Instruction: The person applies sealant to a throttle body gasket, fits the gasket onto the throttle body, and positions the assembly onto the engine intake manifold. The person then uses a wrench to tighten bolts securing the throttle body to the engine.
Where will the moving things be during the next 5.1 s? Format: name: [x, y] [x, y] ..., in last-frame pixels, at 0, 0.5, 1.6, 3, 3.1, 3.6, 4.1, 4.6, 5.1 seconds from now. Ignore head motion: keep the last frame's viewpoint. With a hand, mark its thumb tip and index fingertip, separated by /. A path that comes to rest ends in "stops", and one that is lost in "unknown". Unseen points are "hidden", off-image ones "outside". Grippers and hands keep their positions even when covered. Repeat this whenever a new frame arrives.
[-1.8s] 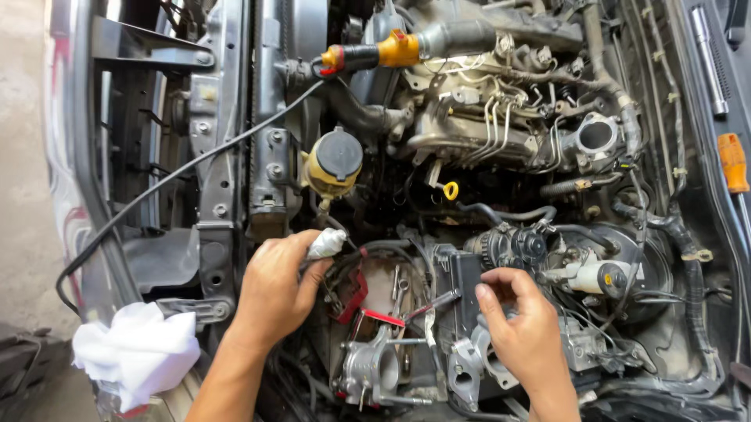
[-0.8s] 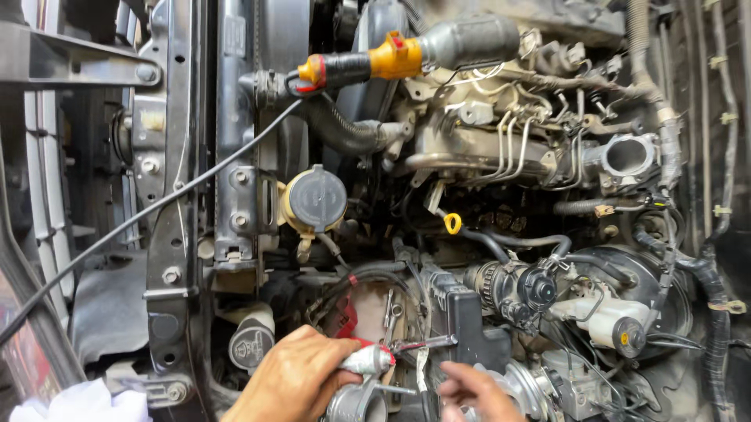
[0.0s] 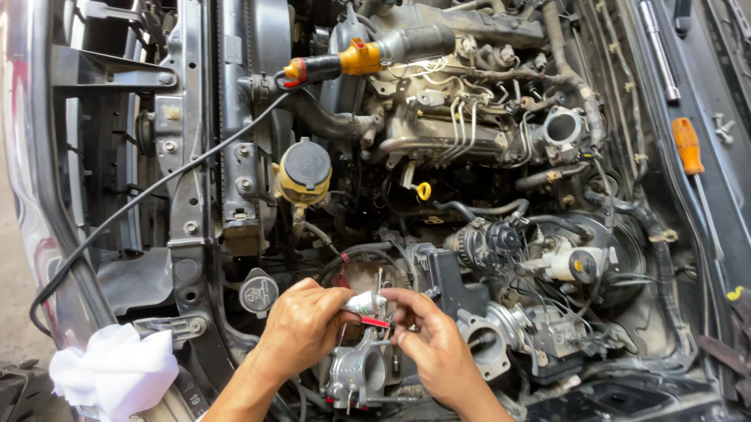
silver-white sealant tube: [361, 302] [338, 297] [367, 301] [368, 312] [375, 312] outside outside stops
left hand: [356, 311]/[354, 295] [330, 305]/[329, 286] [361, 307]/[354, 302] [360, 319]/[358, 299] [363, 307]/[359, 278] [342, 288]/[346, 269] [360, 295]/[357, 278] [343, 299]/[339, 274] [340, 292]/[334, 268]
right hand: [400, 332]/[384, 294] [398, 328]/[381, 295] [410, 320]/[386, 292] [388, 326]/[398, 280] [396, 320]/[406, 280] outside outside outside outside

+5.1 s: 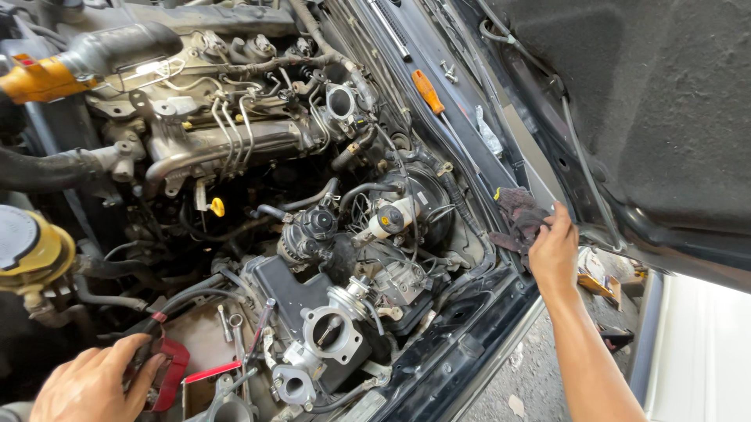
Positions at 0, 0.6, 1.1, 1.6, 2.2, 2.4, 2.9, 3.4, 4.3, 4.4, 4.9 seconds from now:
dark metal ring gasket: [543, 227] [277, 243] [245, 305] [258, 310] [269, 310] [249, 321] [263, 311] [249, 295] stops
left hand: [157, 362]/[139, 338] [217, 296]/[231, 250] [222, 338]/[246, 254] [227, 337]/[260, 273] [245, 307]/[248, 272] [231, 297]/[230, 269] [226, 298]/[250, 318] [233, 320]/[245, 252] [258, 321]/[248, 256] [257, 319]/[249, 256] [252, 309]/[245, 256]
right hand: [543, 228]/[557, 202] [299, 236]/[309, 193] [274, 285]/[290, 233] [282, 288]/[297, 238] [285, 290]/[287, 244] [282, 289]/[285, 247] [291, 276]/[299, 228] [302, 306]/[275, 260] [289, 331]/[253, 277] [286, 333]/[251, 278] [288, 339]/[246, 289]

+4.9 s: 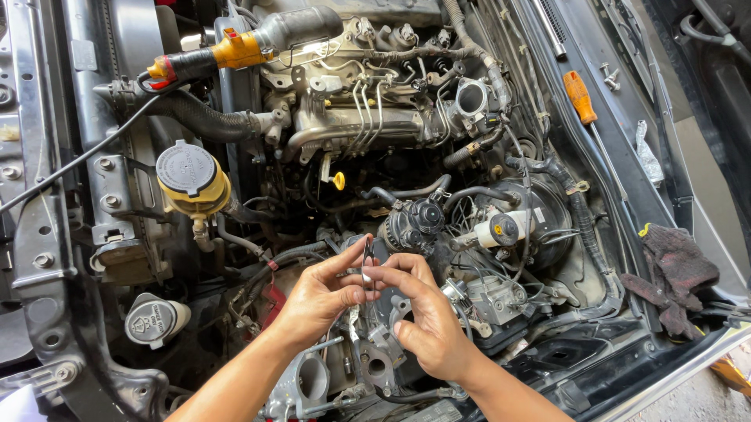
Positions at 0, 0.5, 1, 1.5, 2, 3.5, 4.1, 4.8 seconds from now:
dark metal ring gasket: [367, 273] [364, 276] [358, 277] [356, 277] [348, 272] [354, 280] [354, 271] [349, 260]
left hand: [365, 292]/[365, 240] [356, 280]/[363, 243] [347, 273]/[365, 242] [343, 259]/[367, 258] [329, 250]/[358, 254] [332, 263]/[370, 242] [335, 271]/[353, 229] [341, 276]/[345, 221]
right hand: [400, 332]/[369, 273] [396, 331]/[365, 278] [402, 336]/[358, 291] [406, 330]/[356, 298] [412, 324]/[370, 299] [412, 309]/[376, 262] [405, 315]/[376, 263] [401, 317]/[374, 267]

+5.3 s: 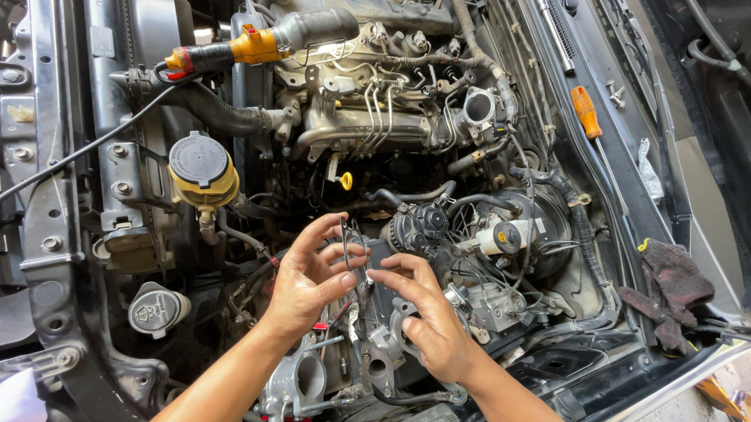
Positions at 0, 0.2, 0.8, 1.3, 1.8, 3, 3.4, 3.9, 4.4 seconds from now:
dark metal ring gasket: [354, 258] [350, 258] [366, 276] [375, 280] [371, 277] [359, 269] [356, 268] [357, 266] [357, 260]
left hand: [354, 280]/[342, 216] [354, 278]/[338, 214] [353, 304]/[366, 231] [377, 320]/[380, 245] [372, 310]/[378, 242] [348, 279]/[358, 228] [341, 264]/[352, 227] [350, 262]/[346, 224] [359, 264]/[341, 228]
right hand: [407, 327]/[376, 276] [405, 328]/[370, 281] [424, 330]/[387, 265] [439, 315]/[386, 265] [426, 330]/[380, 271] [395, 350]/[367, 289] [402, 349]/[360, 296] [385, 330]/[398, 290] [379, 309]/[394, 287]

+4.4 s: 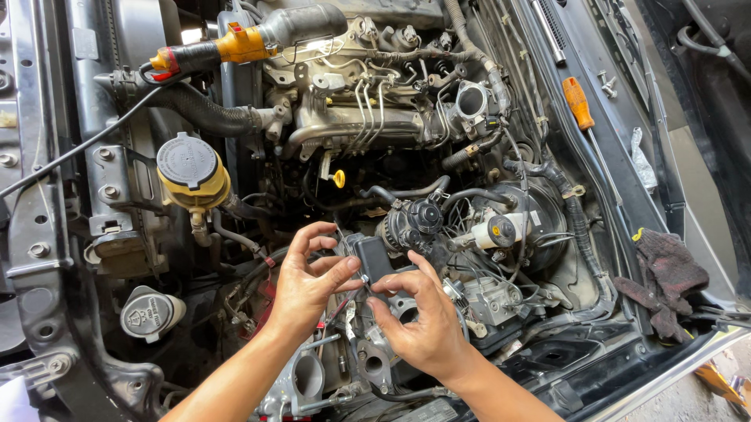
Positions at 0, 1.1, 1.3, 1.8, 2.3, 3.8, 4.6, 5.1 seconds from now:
dark metal ring gasket: [351, 258] [386, 256] [386, 262] [386, 266] [373, 267] [362, 265] [356, 270] [339, 262]
left hand: [352, 262]/[334, 226] [364, 285]/[354, 288] [368, 287]/[359, 290] [375, 295]/[364, 298] [370, 292]/[358, 296] [336, 260]/[342, 271] [326, 253]/[318, 268] [312, 247]/[303, 263]
right hand: [373, 306]/[387, 283] [416, 301]/[404, 237] [414, 309]/[397, 234] [408, 322]/[389, 243] [397, 327]/[378, 253] [393, 332]/[357, 278] [397, 334]/[357, 287] [402, 327]/[369, 283]

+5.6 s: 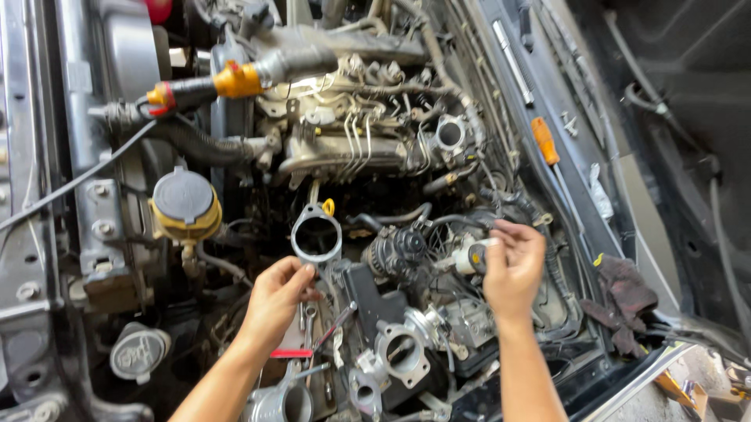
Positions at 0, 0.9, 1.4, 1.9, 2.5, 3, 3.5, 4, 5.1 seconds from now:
silver-white sealant tube: [600, 193] [605, 170] [360, 281] [306, 302] [298, 295] [297, 295] [297, 293] [291, 280] [585, 196]
dark metal ring gasket: [316, 236] [307, 231] [312, 232] [319, 239] [316, 215] [319, 216] [323, 221] [299, 211] [323, 233]
left hand: [310, 266]/[314, 278] [304, 262]/[310, 273] [303, 258]/[312, 262] [306, 258]/[314, 267] [294, 248]/[305, 254] [294, 249]/[300, 247] [295, 253]/[298, 249] [281, 240]/[286, 240] [308, 262]/[308, 269]
right hand: [496, 239]/[510, 226] [589, 173]/[610, 168] [367, 328]/[355, 306] [304, 378]/[285, 360] [333, 347]/[322, 285] [334, 342]/[323, 287] [334, 340]/[323, 286] [329, 333]/[319, 293] [590, 217]/[641, 195]

